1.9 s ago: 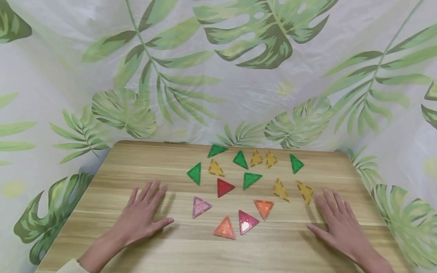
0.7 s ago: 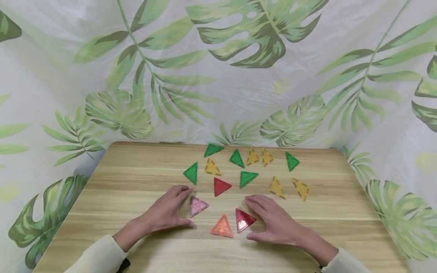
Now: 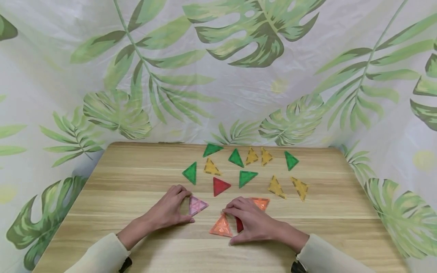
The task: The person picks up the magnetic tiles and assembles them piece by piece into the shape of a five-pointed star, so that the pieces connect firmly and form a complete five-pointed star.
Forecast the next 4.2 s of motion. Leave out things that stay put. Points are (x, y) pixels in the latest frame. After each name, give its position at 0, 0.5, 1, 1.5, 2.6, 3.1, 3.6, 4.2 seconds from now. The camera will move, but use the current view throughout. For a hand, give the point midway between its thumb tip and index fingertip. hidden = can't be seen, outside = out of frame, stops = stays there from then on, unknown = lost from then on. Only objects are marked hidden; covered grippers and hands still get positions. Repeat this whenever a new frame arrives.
light purple triangular tile: (197, 206) (197, 206) (195, 210) (193, 213) stops
orange triangular tile: (221, 227) (221, 226) (221, 227) (216, 218) (206, 219) stops
left hand: (186, 206) (186, 205) (184, 206) (183, 208) (180, 211) (182, 212) (181, 209) (191, 216)
right hand: (217, 225) (216, 225) (216, 224) (211, 214) (201, 212) (199, 212) (203, 204) (210, 186)

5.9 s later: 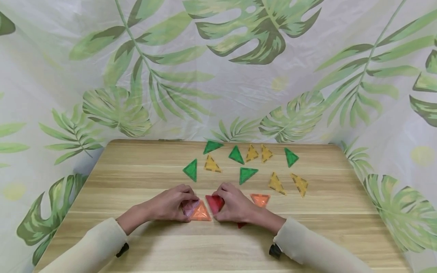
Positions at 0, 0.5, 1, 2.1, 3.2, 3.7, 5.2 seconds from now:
light purple triangular tile: (192, 208) (192, 207) (192, 206) (193, 204) (198, 203) (198, 204) (200, 200)
red triangular tile: (214, 203) (212, 206) (213, 206) (213, 209) (213, 212) stops
red triangular tile: (241, 224) (241, 224) (241, 224) (244, 216) (225, 197) (221, 200) (221, 206)
right hand: (207, 205) (204, 207) (217, 207) (233, 213) (216, 197) (214, 199) (250, 202)

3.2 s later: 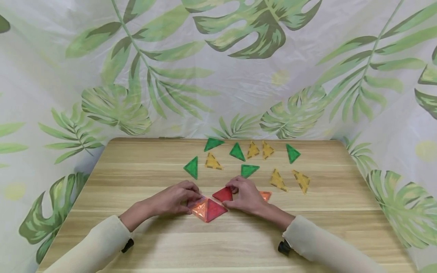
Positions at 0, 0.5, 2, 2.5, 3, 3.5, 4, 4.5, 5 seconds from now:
red triangular tile: (224, 195) (220, 198) (221, 203) (222, 204) (222, 205) stops
orange triangular tile: (265, 196) (265, 196) (261, 199) (261, 198) (253, 194) (242, 191) (230, 190) (225, 194) (224, 195)
left hand: (190, 204) (190, 204) (195, 204) (195, 197) stops
right hand: (216, 194) (214, 196) (251, 199) (251, 201) (242, 196) (232, 192) (223, 191) (219, 194) (219, 195)

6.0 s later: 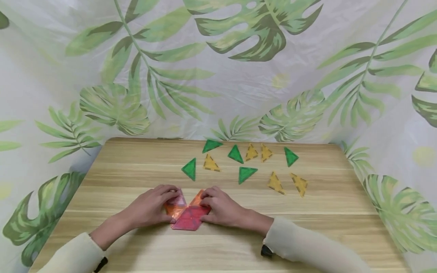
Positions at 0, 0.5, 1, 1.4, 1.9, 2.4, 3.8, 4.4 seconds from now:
light purple triangular tile: (178, 200) (146, 198) (127, 191) (124, 190) hidden hidden (121, 190) (121, 190)
orange triangular tile: (175, 212) (143, 209) (125, 202) (121, 201) (115, 203) stops
red triangular tile: (184, 221) (152, 219) (133, 212) (129, 211) (129, 212) (129, 212) hidden hidden
red triangular tile: (197, 213) (165, 211) (146, 203) (143, 202) (144, 204) (144, 204) hidden hidden
orange triangular tile: (198, 200) (168, 197) (150, 190) (145, 188) stops
left hand: (171, 206) (140, 204) (122, 198) (117, 197) (132, 190) (163, 179) (187, 170) (188, 170)
right hand: (193, 211) (161, 208) (143, 200) (139, 199) (156, 193) (199, 182) (235, 177) (239, 182)

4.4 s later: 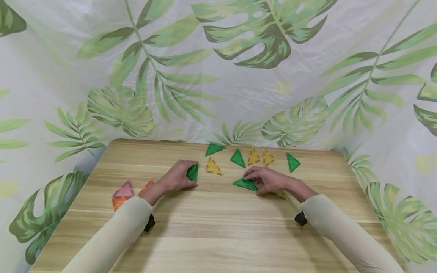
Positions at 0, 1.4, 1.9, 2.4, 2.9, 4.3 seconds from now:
green triangular tile: (193, 172) (181, 191) (181, 194) (180, 194) (180, 194) (181, 198)
green triangular tile: (246, 184) (218, 189) (202, 190) (195, 190) (191, 191) (190, 196)
left hand: (190, 172) (179, 190) (179, 193) (178, 194) (178, 194) (188, 180)
right hand: (241, 186) (212, 193) (194, 194) (187, 194) (185, 197) (208, 192)

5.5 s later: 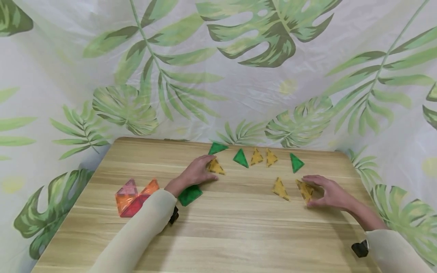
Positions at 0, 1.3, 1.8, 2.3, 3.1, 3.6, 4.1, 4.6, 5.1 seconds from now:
yellow triangular tile: (216, 167) (215, 169) (214, 177) (215, 192) (218, 198) stops
yellow triangular tile: (305, 191) (304, 193) (298, 189) (273, 190) (236, 197) (230, 200) stops
left hand: (209, 166) (207, 166) (206, 174) (207, 188) (211, 194) (212, 195) (212, 195) (206, 174) (203, 154)
right hand: (294, 191) (292, 195) (288, 192) (264, 192) (227, 200) (220, 201) (218, 202) (235, 193) (265, 185)

